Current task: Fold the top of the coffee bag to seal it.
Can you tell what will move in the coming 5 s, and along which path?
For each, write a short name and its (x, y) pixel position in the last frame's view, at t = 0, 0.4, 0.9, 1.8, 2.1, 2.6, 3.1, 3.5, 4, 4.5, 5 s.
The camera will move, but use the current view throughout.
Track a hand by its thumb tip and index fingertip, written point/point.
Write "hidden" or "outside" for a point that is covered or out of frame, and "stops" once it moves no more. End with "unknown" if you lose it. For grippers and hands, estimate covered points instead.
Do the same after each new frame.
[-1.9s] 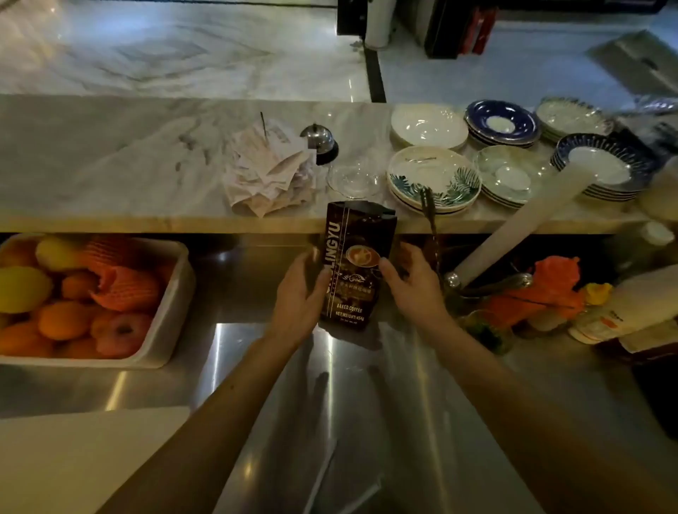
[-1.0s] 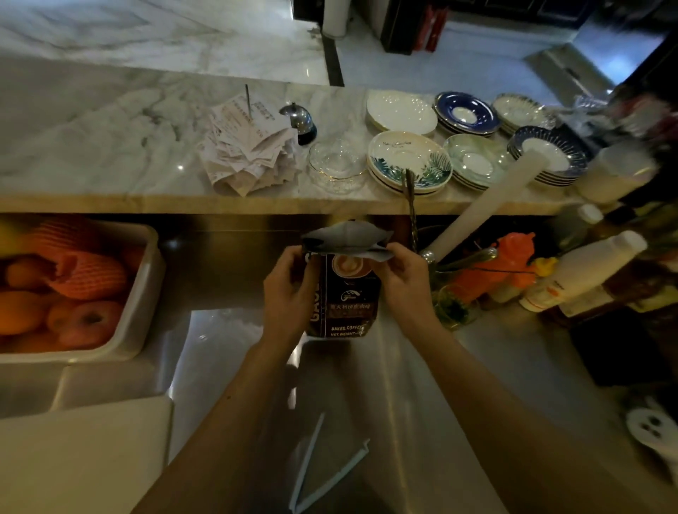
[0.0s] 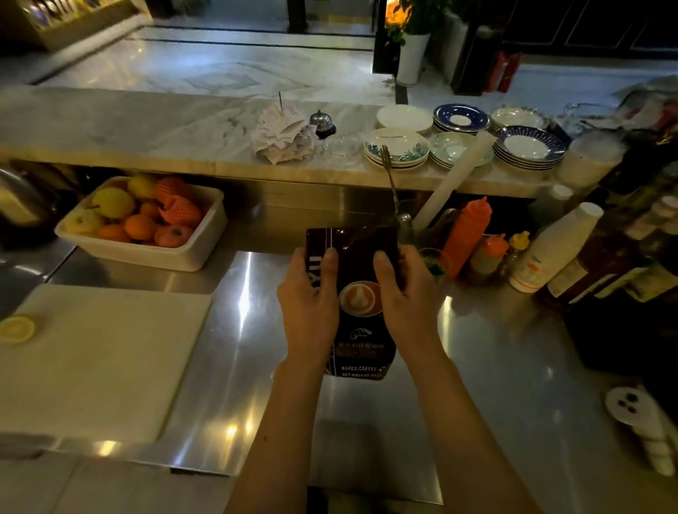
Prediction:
black coffee bag: (358, 301) (349, 301) (319, 275) (310, 295) (333, 286) (338, 283) (319, 315) (317, 310) (335, 302) (331, 286) (335, 290)
left hand: (331, 249)/(331, 248) (311, 236)/(325, 245) (294, 205)/(298, 207) (260, 206)/(275, 227) (310, 234)/(315, 225) (318, 265)/(327, 247) (290, 271)/(299, 257) (293, 271)/(304, 265) (282, 258)/(309, 250) (326, 224)/(325, 224) (325, 228)/(328, 222)
right hand: (378, 252)/(375, 255) (370, 219)/(374, 227) (338, 194)/(351, 205) (334, 214)/(332, 228) (369, 207)/(366, 227) (367, 209)/(365, 224) (379, 262)/(371, 265) (354, 231)/(341, 230) (353, 250)/(348, 241) (347, 224)/(343, 224) (356, 213)/(354, 225)

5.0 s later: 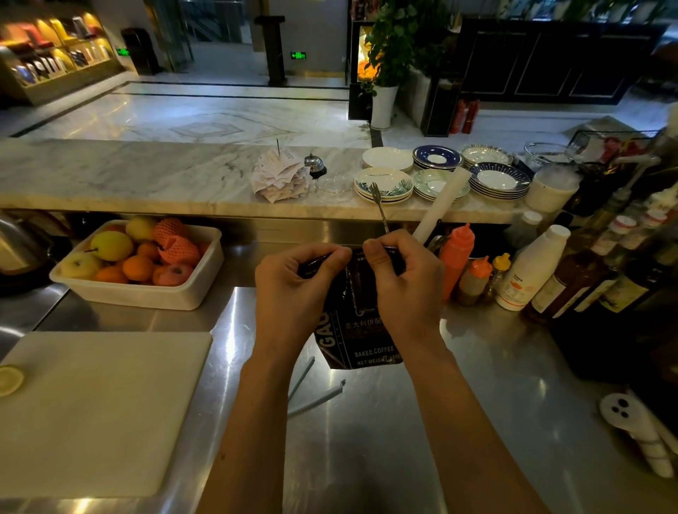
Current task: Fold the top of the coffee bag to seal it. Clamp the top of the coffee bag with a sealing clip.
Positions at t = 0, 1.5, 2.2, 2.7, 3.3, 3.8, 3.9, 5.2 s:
black coffee bag: (355, 307) (351, 289) (345, 287) (321, 289) (255, 335) (219, 362) (215, 363) (317, 333)
light blue sealing clip: (309, 393) (309, 393) (309, 393) (309, 393) (309, 393) (294, 385) (295, 386) (383, 315)
left hand: (343, 253)/(346, 247) (330, 246)/(334, 232) (317, 261)/(325, 239) (304, 272)/(303, 257) (239, 326)/(237, 312) (208, 360)/(205, 346) (206, 363)/(201, 348) (309, 326)/(309, 315)
right hand: (369, 239)/(367, 250) (382, 230)/(374, 240) (371, 250)/(364, 241) (342, 252)/(340, 245) (285, 308)/(289, 307) (260, 399)/(286, 396) (259, 408)/(288, 399) (386, 345)/(389, 342)

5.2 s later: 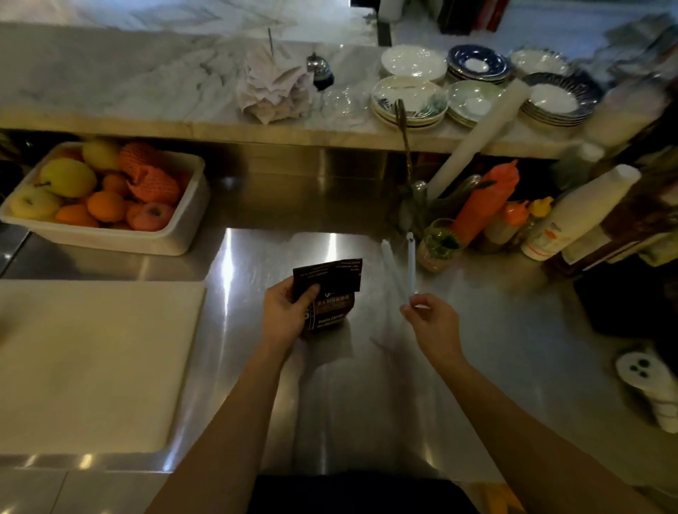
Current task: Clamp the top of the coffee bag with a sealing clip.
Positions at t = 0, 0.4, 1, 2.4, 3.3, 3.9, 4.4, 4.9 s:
black coffee bag: (328, 295) (351, 296) (349, 301) stops
light blue sealing clip: (403, 270) (380, 279) (346, 283) (346, 281) (343, 285) (339, 287) (347, 286) (348, 286)
left hand: (319, 286)/(319, 273) (335, 284)/(335, 271) (332, 291)/(336, 278) (330, 291)/(318, 272) (329, 287)/(325, 282) stops
right hand: (406, 306)/(409, 302) (412, 300)/(411, 294) (380, 292)/(382, 287) (376, 283)/(371, 274) (352, 287)/(350, 268) (340, 288)/(341, 279) (360, 290)/(358, 282) (373, 290)/(369, 282)

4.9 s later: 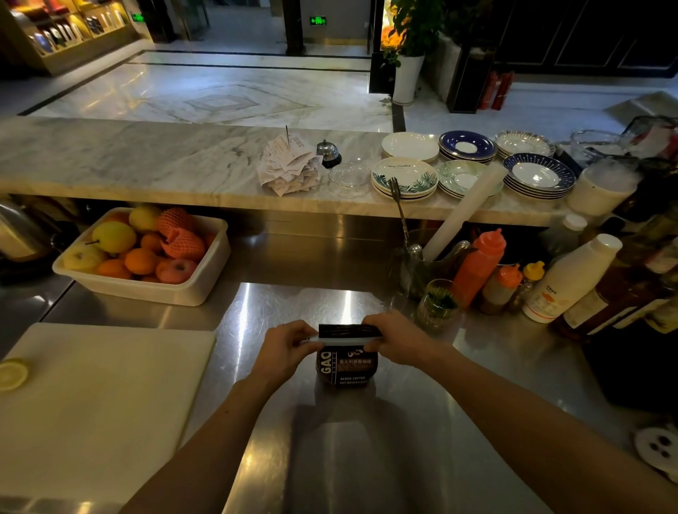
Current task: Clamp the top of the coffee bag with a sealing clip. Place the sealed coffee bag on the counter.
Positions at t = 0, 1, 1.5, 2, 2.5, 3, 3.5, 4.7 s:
black coffee bag: (347, 356) (350, 352) (335, 340) (252, 327) (157, 386) outside hidden hidden
light blue sealing clip: (343, 341) (348, 335) (330, 320) (244, 306) (130, 367) hidden hidden hidden
left hand: (321, 341)/(318, 337) (331, 342)/(327, 334) (309, 330)/(308, 321) (221, 319)/(221, 308) (98, 407)/(95, 397) unknown
right hand: (367, 345)/(364, 337) (374, 346)/(371, 334) (358, 325)/(353, 317) (282, 307)/(277, 296) (176, 352)/(166, 342) outside unknown

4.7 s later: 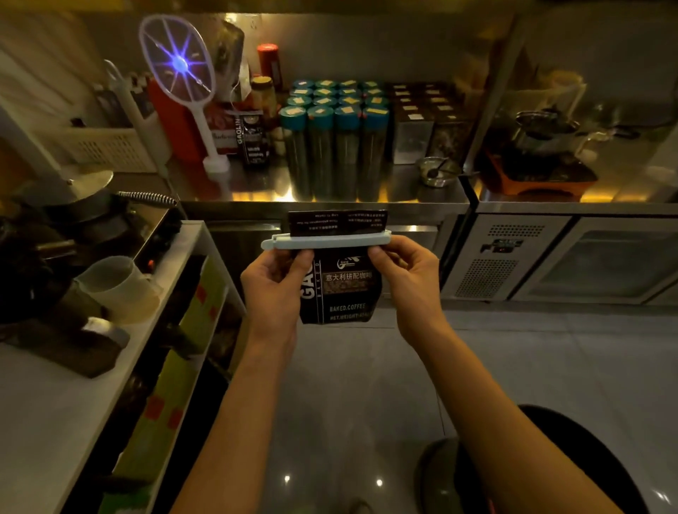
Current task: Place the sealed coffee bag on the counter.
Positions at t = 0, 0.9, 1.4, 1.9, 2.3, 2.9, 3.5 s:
black coffee bag: (339, 268) (288, 130) (294, 132) (300, 149) (300, 153) (262, 143) (253, 149)
light blue sealing clip: (327, 241) (281, 117) (289, 124) (296, 142) (298, 147) (258, 135) (250, 138)
left hand: (308, 247)/(308, 234) (272, 123)/(270, 116) (279, 125)/(278, 124) (290, 145)/(288, 144) (293, 158)/(291, 158) (256, 150)/(252, 149) (245, 152)/(242, 154)
right hand: (372, 246)/(368, 236) (304, 121)/(302, 116) (305, 122)/(304, 117) (310, 144)/(311, 143) (303, 157)/(311, 156) (264, 142)/(270, 141) (254, 149)/(261, 150)

